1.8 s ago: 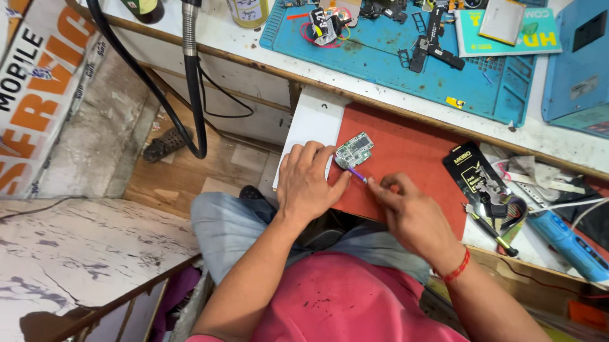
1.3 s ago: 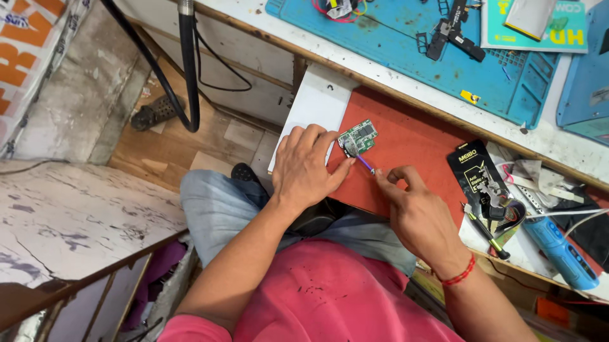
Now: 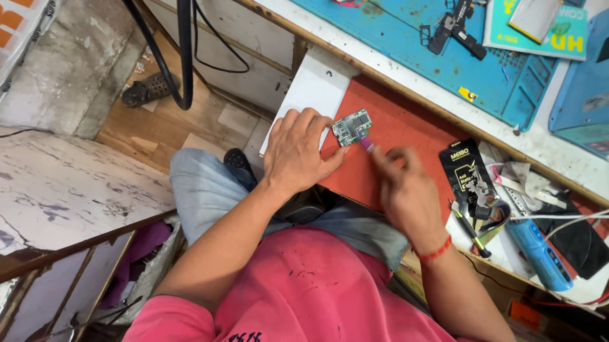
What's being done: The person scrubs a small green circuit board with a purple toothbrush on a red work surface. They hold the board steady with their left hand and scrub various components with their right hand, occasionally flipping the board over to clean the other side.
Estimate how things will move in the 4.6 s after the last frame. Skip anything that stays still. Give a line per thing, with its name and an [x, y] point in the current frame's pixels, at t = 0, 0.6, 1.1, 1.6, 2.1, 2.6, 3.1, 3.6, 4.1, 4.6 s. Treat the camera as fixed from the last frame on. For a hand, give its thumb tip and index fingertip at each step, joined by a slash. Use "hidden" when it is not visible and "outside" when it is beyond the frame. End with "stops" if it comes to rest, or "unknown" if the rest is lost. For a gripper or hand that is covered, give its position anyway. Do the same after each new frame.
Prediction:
purple toothbrush: [373, 150] [369, 146] [370, 153] [362, 155] [382, 155] [367, 153] [373, 154] [376, 153] [377, 159] [380, 153]
left hand: [341, 152]/[329, 127] [343, 150]/[329, 125] [344, 150]/[334, 122] [343, 150]/[331, 108] [344, 149]/[333, 120] [341, 148]/[332, 120] [341, 150]/[331, 119] [345, 146]/[333, 118] stops
right hand: [389, 174]/[375, 150] [381, 169]/[367, 147] [388, 177]/[370, 153] [380, 182]/[363, 159] [397, 182]/[383, 157] [381, 178]/[367, 154] [384, 178]/[373, 154] [389, 176]/[377, 155] [390, 177]/[378, 159] [387, 162]/[382, 150]

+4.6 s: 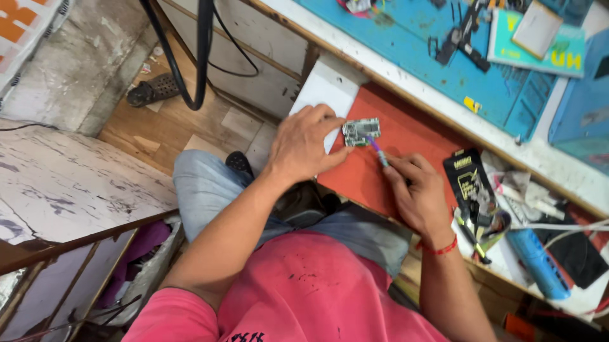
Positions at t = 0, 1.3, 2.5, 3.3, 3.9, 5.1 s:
purple toothbrush: [383, 160] [310, 243] [365, 157] [366, 164] [375, 159] [385, 152]
right hand: [390, 169]/[386, 157] [324, 247]/[311, 246] [379, 175]/[363, 147] [378, 189]/[360, 172] [390, 186]/[372, 154] [392, 176]/[382, 148]

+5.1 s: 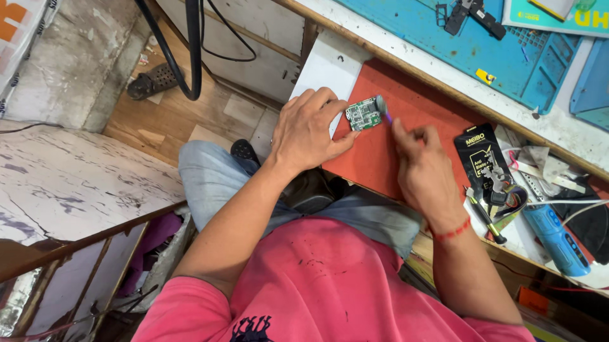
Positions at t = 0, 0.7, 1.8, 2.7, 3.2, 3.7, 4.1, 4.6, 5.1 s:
purple toothbrush: [396, 131] [395, 117] [388, 136] [382, 141] [378, 143] [385, 141] [384, 139] [391, 132] [385, 134]
right hand: [405, 155]/[393, 127] [403, 148]/[389, 119] [405, 153]/[390, 126] [400, 154]/[382, 125] [398, 156]/[379, 126] [396, 158]/[383, 131] [393, 158]/[381, 131] [397, 156]/[381, 130] [391, 152]/[379, 127]

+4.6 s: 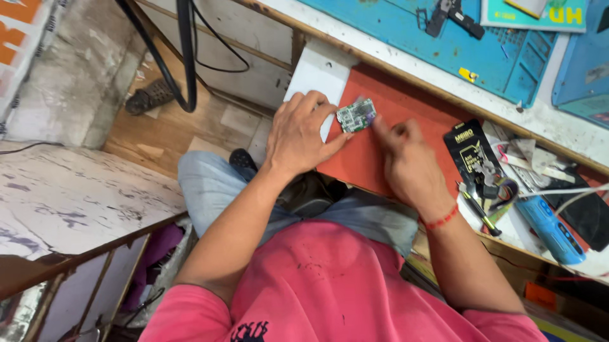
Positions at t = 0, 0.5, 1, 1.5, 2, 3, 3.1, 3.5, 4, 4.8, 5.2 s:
purple toothbrush: [383, 130] [377, 132] [381, 136] [386, 132] [369, 136] [374, 138] [390, 126] [389, 126] [410, 123] [401, 127] [379, 127]
left hand: [347, 137]/[334, 114] [342, 140]/[340, 113] [347, 152]/[346, 135] [352, 137]/[340, 108] [349, 136]/[338, 110] stops
right hand: [390, 154]/[372, 128] [384, 149]/[370, 126] [389, 156]/[374, 130] [394, 149]/[381, 124] [380, 151]/[362, 125] [386, 156]/[368, 125] [396, 146]/[382, 118] [391, 143]/[385, 117] [409, 133]/[410, 106] [394, 137]/[399, 107] [385, 141]/[371, 117]

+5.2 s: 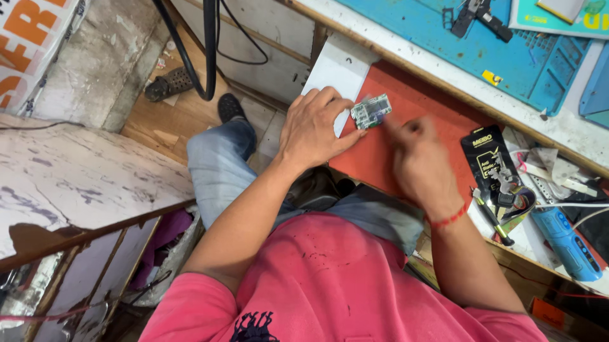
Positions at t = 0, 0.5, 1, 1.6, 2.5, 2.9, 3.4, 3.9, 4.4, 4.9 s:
purple toothbrush: [391, 126] [382, 134] [374, 131] [401, 123] [380, 145] [396, 128] [397, 129] [392, 133] [394, 121] [404, 129]
left hand: [360, 135]/[351, 110] [361, 134]/[350, 106] [360, 136]/[350, 94] [361, 136]/[352, 104] [360, 135]/[349, 97] [360, 136]/[349, 112] [361, 135]/[349, 109] [363, 136]/[351, 106] stops
right hand: [396, 141]/[384, 115] [387, 147]/[375, 123] [385, 145]/[374, 122] [405, 150]/[388, 117] [396, 156]/[373, 125] [408, 156]/[389, 122] [405, 144]/[393, 116] [401, 148]/[388, 120] [398, 136]/[389, 110] [400, 135]/[403, 109]

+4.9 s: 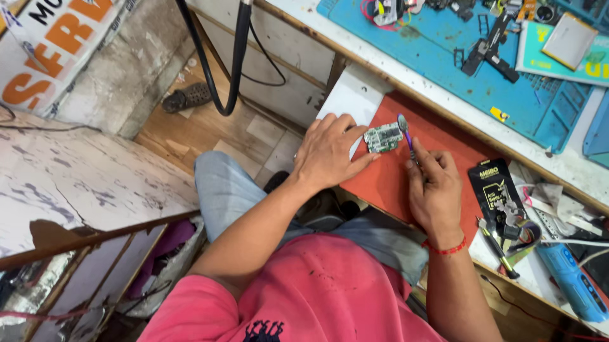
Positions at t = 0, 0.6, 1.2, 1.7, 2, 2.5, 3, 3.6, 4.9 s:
purple toothbrush: [414, 156] [409, 157] [425, 150] [364, 291] [420, 164] [387, 166] [382, 159] [402, 143] [379, 147]
left hand: [376, 158]/[368, 129] [373, 157]/[367, 127] [372, 156]/[364, 129] [372, 155]/[364, 127] [369, 156]/[362, 128] [369, 157]/[361, 129] [366, 155]/[361, 128] [365, 155]/[357, 128] [362, 154]/[357, 119]
right hand: [409, 161]/[414, 137] [401, 167]/[409, 141] [420, 160]/[430, 135] [383, 303]/[347, 285] [416, 172]/[419, 147] [398, 187]/[387, 157] [398, 178]/[381, 148] [404, 165]/[393, 139] [393, 167]/[374, 146]

